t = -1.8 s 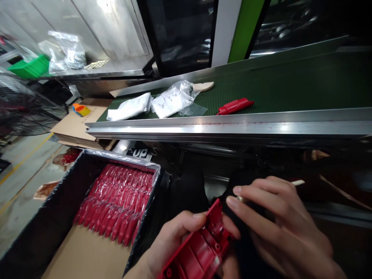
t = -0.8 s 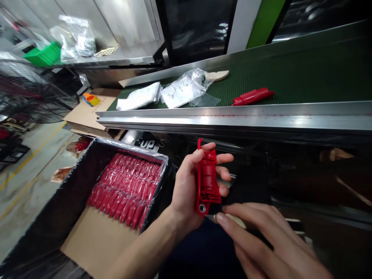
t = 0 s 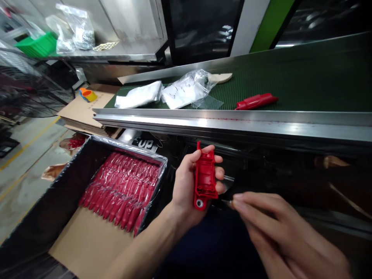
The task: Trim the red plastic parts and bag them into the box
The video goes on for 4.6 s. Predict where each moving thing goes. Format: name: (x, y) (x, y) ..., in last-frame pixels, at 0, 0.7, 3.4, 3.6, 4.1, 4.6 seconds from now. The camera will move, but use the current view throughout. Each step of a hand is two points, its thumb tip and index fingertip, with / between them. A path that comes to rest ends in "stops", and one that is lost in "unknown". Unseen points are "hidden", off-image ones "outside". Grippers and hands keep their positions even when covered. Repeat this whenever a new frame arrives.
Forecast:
red plastic handle shell: (205, 176) (195, 156) hidden (166, 152) (181, 173) (217, 173)
cream-handled trimming knife: (231, 205) (313, 92) (320, 99) stops
small clear plastic bag: (209, 104) (209, 104) (199, 101) (184, 135) (193, 161) (193, 159)
left hand: (201, 150)/(216, 147) (203, 154)/(189, 134) unknown
right hand: (255, 220)/(234, 209) (284, 94)/(280, 87) (197, 98)/(201, 106) (177, 129)/(181, 136) (187, 167)/(181, 158) (249, 205)/(236, 195)

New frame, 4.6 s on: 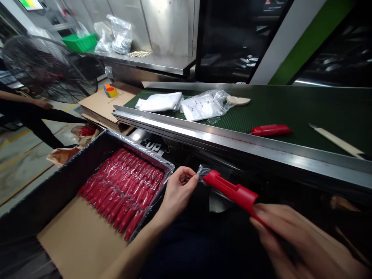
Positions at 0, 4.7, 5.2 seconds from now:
red plastic handle shell: (271, 130) (275, 135) (267, 196)
left hand: (199, 174)/(196, 178) (187, 183)/(182, 171) (238, 203)/(240, 186)
right hand: (260, 231)/(252, 218) (316, 149)/(318, 140) (310, 214)/(315, 208)

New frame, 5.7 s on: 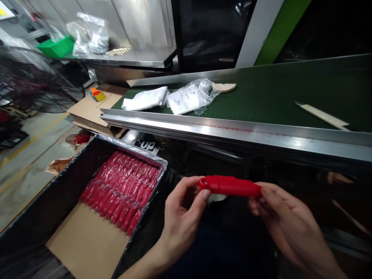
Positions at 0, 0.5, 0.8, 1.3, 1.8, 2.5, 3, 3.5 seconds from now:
red plastic handle shell: (230, 186) (211, 176) (195, 182) hidden hidden (173, 191) (206, 189) (229, 212)
small clear plastic bag: hidden hidden hidden hidden (188, 86) (194, 171) (220, 192) (211, 179)
left hand: (207, 191)/(205, 181) (192, 184)/(188, 165) (201, 191)/(204, 171) unknown
right hand: (263, 191)/(252, 187) (236, 179)/(229, 182) (204, 170)/(204, 181) (188, 104)/(192, 102) (191, 93)/(195, 98) (189, 198)/(193, 197) (221, 204)/(218, 193) (262, 238)/(257, 232)

